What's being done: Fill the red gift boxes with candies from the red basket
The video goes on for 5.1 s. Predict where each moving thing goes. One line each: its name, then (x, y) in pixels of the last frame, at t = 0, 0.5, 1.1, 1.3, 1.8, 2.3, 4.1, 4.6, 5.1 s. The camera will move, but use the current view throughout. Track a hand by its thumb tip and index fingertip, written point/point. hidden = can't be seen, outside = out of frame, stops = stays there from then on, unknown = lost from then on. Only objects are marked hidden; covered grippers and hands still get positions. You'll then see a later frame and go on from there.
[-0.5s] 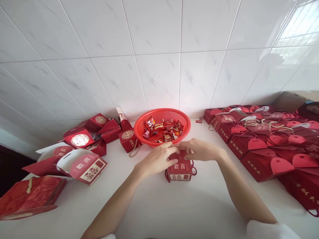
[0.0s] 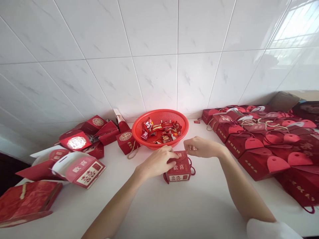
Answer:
red gift box with cream label and red cord: (178, 168) (178, 167) (181, 168) (181, 168) (186, 165) (192, 149) (265, 117) (264, 116) (263, 114)
left hand: (175, 162)/(181, 159) (176, 162)/(175, 153) (179, 161)/(178, 153) (177, 154)/(178, 145) (183, 168)/(183, 133) (182, 154)/(180, 157) (194, 175)/(188, 177) (194, 180)/(192, 181) (129, 136)/(130, 130)
right hand: (189, 151)/(190, 155) (190, 156)/(191, 158) (179, 150)/(180, 151) (178, 154)/(182, 154) (177, 149)/(180, 149) (196, 130)/(196, 133) (271, 105)/(277, 105) (224, 91)/(227, 92) (185, 152)/(182, 150)

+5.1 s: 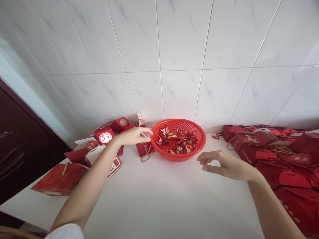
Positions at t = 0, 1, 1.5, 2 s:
red gift box with gold emblem and rope handle: (144, 147) (177, 146) (191, 176) (186, 183)
left hand: (148, 140)/(149, 135) (173, 165)/(165, 121) (190, 172)/(195, 154) (169, 166)/(182, 168)
right hand: (201, 168)/(197, 165) (193, 143)/(201, 152) (193, 156)/(197, 164) (191, 158)/(193, 160)

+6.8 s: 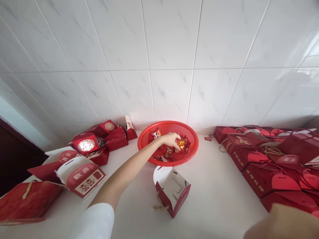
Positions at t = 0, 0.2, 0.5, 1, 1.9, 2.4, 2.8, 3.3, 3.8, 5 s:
dark red candy packets with gold emblem: (169, 152) (169, 152) (169, 152) (169, 152) hidden hidden (159, 142) (157, 139) (162, 135) (189, 136)
yellow and red wrapped candy: (182, 143) (181, 134) (179, 135) (164, 141) hidden hidden hidden hidden hidden hidden
left hand: (180, 152)/(178, 145) (185, 142)/(178, 138) (181, 129)/(171, 136) (169, 135)/(162, 138) (167, 150)/(171, 148) (156, 161)/(162, 155) (162, 144)/(163, 142) (159, 141)/(161, 136) (165, 135)/(166, 131) (182, 158)/(185, 153)

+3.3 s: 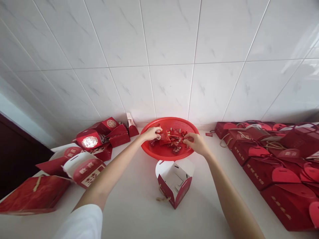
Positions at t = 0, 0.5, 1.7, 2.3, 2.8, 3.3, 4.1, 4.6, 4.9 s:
dark red candy packets with gold emblem: (159, 135) (164, 131) (190, 132) (193, 135) stops
left hand: (161, 137)/(162, 132) (166, 131)/(167, 127) (183, 154)/(186, 148) (173, 141)/(180, 140) (175, 138)/(178, 139) (181, 143)/(184, 139) (183, 137)/(187, 134) unknown
right hand: (184, 140)/(184, 141) (184, 140)/(184, 140) (193, 127)/(196, 132) (193, 128)/(192, 130) (193, 128)/(191, 129) (194, 128)/(194, 129) stops

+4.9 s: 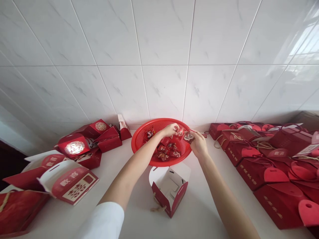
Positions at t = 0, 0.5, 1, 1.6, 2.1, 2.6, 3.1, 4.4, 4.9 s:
left hand: (176, 135)/(179, 130) (179, 131)/(183, 123) (167, 142)/(168, 138) (161, 144)/(163, 137) (168, 126)/(166, 131) unknown

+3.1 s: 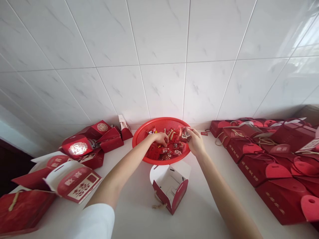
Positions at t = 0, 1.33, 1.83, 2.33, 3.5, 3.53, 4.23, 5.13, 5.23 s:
left hand: (168, 149)/(167, 145) (177, 155)/(180, 149) (177, 155)/(184, 147) (175, 143)/(173, 144) (168, 138)/(169, 135) (168, 138)/(169, 135) (151, 138)/(151, 137) (160, 157)/(159, 150) (165, 148)/(164, 143)

